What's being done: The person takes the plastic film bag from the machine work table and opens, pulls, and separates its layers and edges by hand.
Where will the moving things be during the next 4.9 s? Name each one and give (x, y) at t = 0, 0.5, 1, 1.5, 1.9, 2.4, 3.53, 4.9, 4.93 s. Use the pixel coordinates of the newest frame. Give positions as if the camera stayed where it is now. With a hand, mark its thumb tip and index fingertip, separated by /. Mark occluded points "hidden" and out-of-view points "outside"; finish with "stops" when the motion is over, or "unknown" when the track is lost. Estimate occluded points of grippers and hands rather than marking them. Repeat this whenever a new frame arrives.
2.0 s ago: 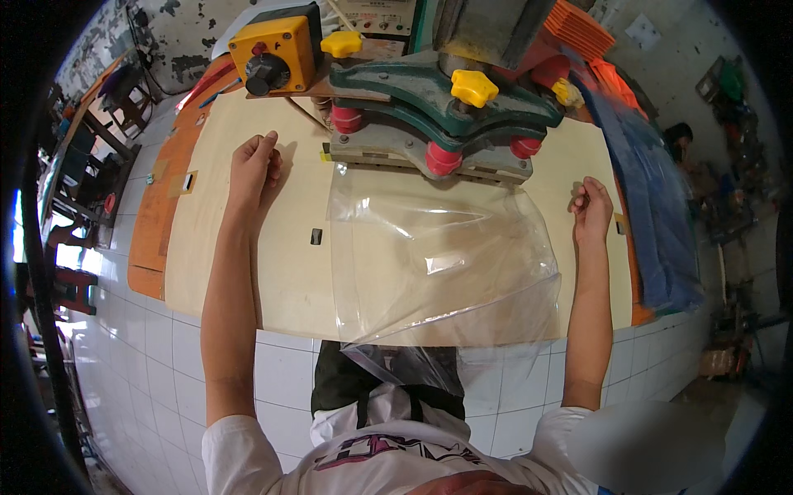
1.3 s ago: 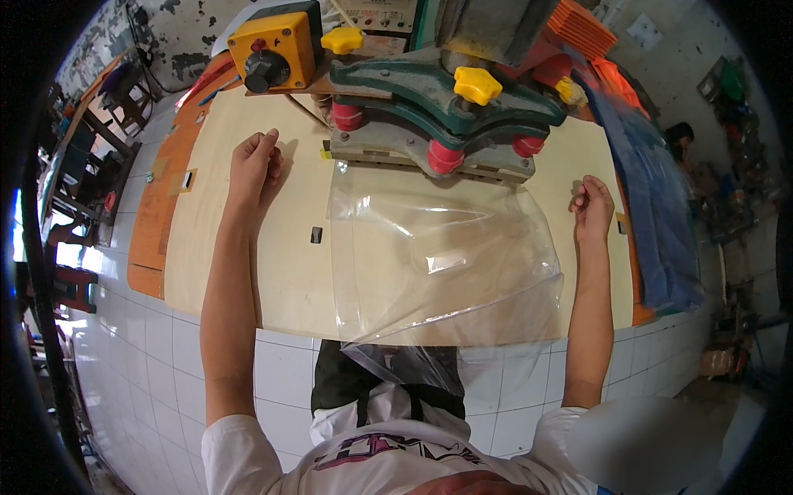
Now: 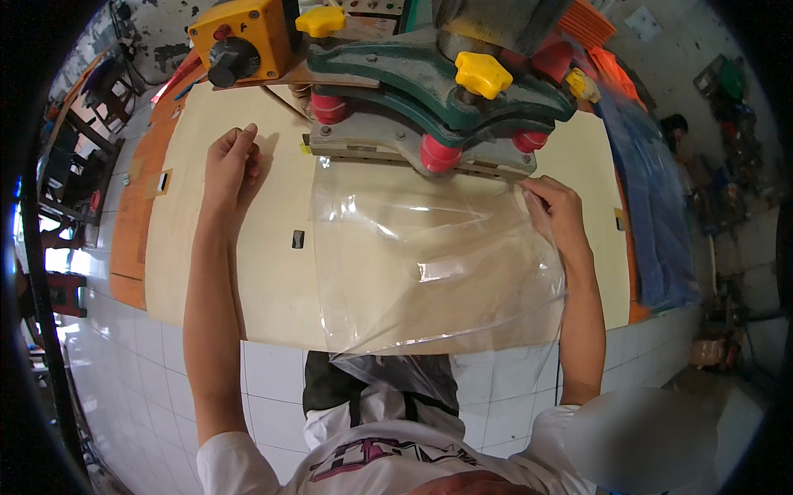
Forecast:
right hand: (531, 194)/(523, 181) (532, 192)/(525, 181) (532, 198)/(516, 182) (530, 199)/(512, 179) (531, 200)/(512, 180) (537, 199)/(524, 188) (592, 172)/(587, 182) (620, 187)/(614, 190) (619, 187)/(614, 190)

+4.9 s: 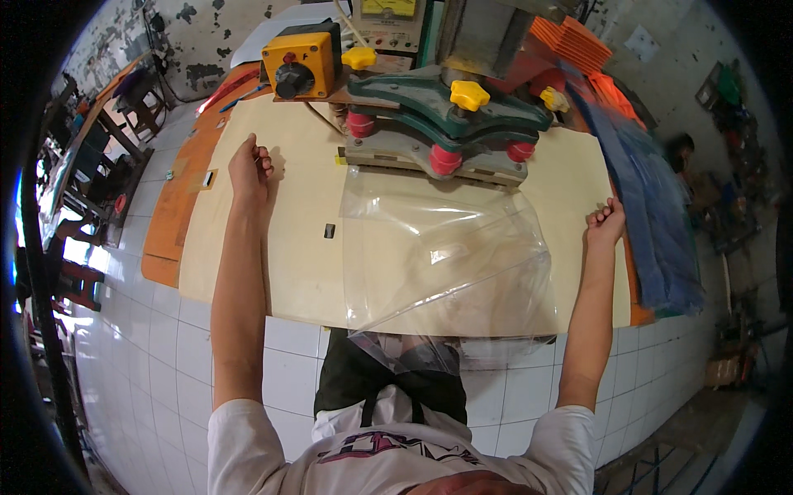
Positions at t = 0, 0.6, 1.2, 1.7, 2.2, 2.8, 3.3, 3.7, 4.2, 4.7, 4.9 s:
clear plastic film bag: (444, 264) (444, 264) (444, 264) (444, 264) (445, 269) (428, 276) (445, 332) (471, 346) (441, 335) (428, 330) (428, 333)
right hand: (616, 197)/(610, 201) (616, 198)/(610, 200) (615, 198)/(610, 200) (582, 182)/(575, 192) (536, 187)/(529, 199) (506, 209)/(513, 222) (550, 320)/(553, 313) (571, 351)/(568, 337) (489, 317)/(489, 295) (481, 297)/(479, 304) (459, 289)/(463, 293)

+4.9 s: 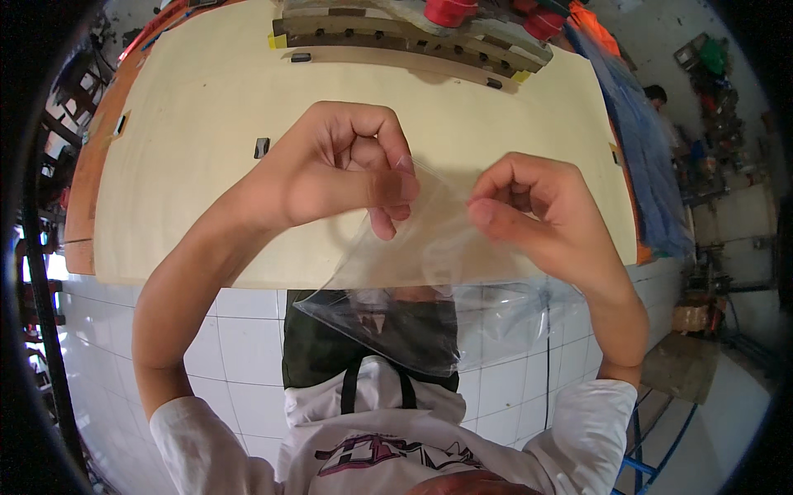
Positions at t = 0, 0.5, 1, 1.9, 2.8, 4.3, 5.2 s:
clear plastic film bag: (428, 282) (420, 279) (429, 286) (423, 256) (402, 250) (410, 251) (376, 253)
left hand: (401, 187)/(393, 177) (407, 194)/(396, 199) (410, 189)/(398, 198) (374, 128)/(361, 147) (322, 90)/(318, 106) (331, 74)/(336, 84) (333, 77)/(337, 83)
right hand: (478, 206)/(478, 214) (453, 180)/(459, 199) (429, 173)/(435, 190) (573, 260)/(572, 258) (595, 273)/(587, 269) (593, 287)/(587, 280) (572, 333)/(594, 320)

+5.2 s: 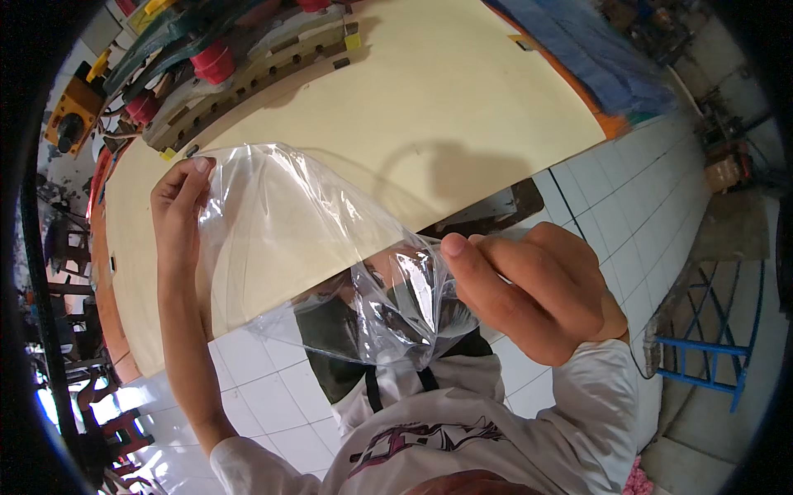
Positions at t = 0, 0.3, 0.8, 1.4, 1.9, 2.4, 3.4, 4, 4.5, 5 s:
clear plastic film bag: (322, 262) (320, 262) (325, 273) (334, 302) (397, 303) (415, 275) (411, 285) (383, 323) (380, 322) (348, 304)
left hand: (201, 163)/(211, 161) (200, 163)/(211, 162) (201, 161)/(211, 159) (319, 240)/(319, 196) (377, 281)/(390, 260) (379, 318)/(400, 281) (376, 310)/(391, 288) (380, 268)/(372, 261) (383, 243)/(388, 249) (478, 356)/(491, 370)
right hand: (475, 263)/(462, 241) (465, 266)/(456, 244) (465, 255)/(447, 236) (410, 242)/(414, 226) (447, 271)/(435, 265) (460, 280)/(449, 271) (429, 291)/(433, 277) (416, 308)/(409, 230) (425, 268)/(434, 268) (472, 223)/(479, 242)

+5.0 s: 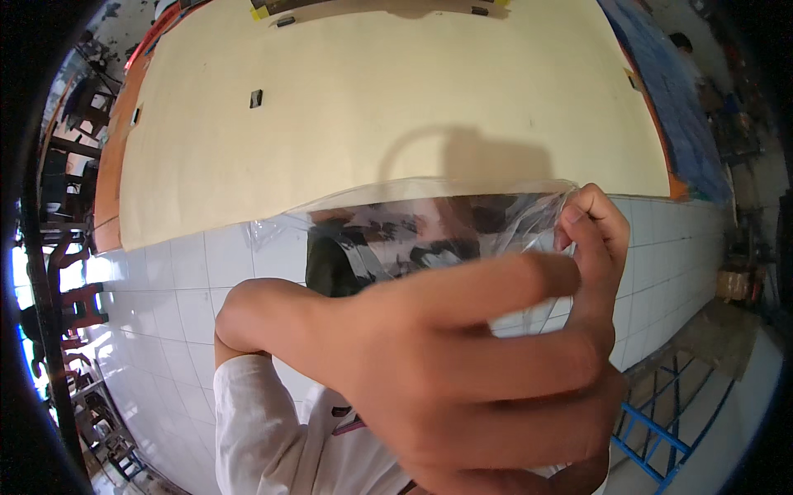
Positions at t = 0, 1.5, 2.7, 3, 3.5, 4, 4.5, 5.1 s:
clear plastic film bag: (428, 235) (540, 276) (591, 283) (611, 313) (594, 311) (573, 286) (587, 292) (590, 297)
left hand: (574, 332)/(591, 348) (487, 341)/(516, 309) (595, 369)/(610, 329) (602, 287)/(620, 249) (596, 301)/(606, 266) (561, 314)/(561, 269) (554, 346)/(592, 268) (565, 270)/(584, 264)
right hand: (570, 208)/(566, 229) (640, 203)/(639, 215) (575, 244)/(576, 225) (610, 308)/(611, 282) (575, 316)/(609, 312) (586, 284)/(579, 273) (588, 322)/(549, 293) (592, 341)/(574, 272)

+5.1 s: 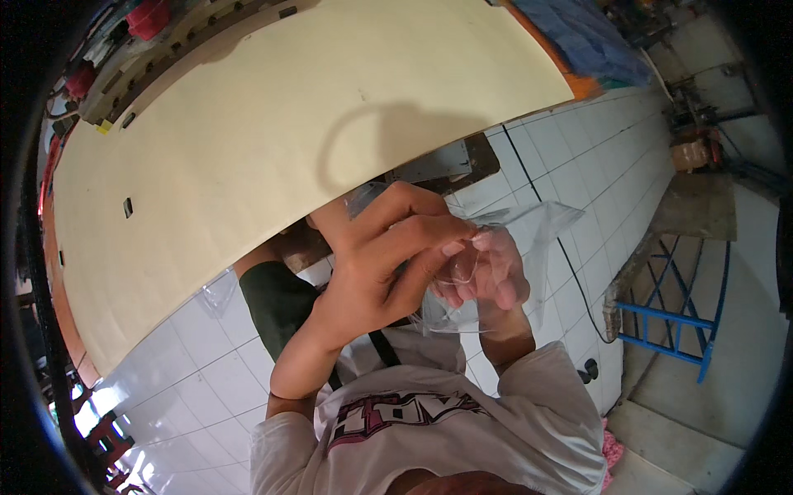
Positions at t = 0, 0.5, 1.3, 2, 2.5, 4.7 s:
clear plastic film bag: (493, 260) (487, 259) (462, 286) (431, 302) (416, 306) (511, 283)
left hand: (450, 242)/(466, 229) (435, 235)/(446, 222) (412, 258)/(410, 232) (358, 238)/(356, 233) (325, 276)/(325, 267) (452, 247)/(449, 187)
right hand: (520, 303)/(463, 239) (527, 297)/(461, 230) (409, 358)/(389, 239) (350, 333)/(359, 253) (339, 314)/(323, 298) (491, 302)/(470, 229)

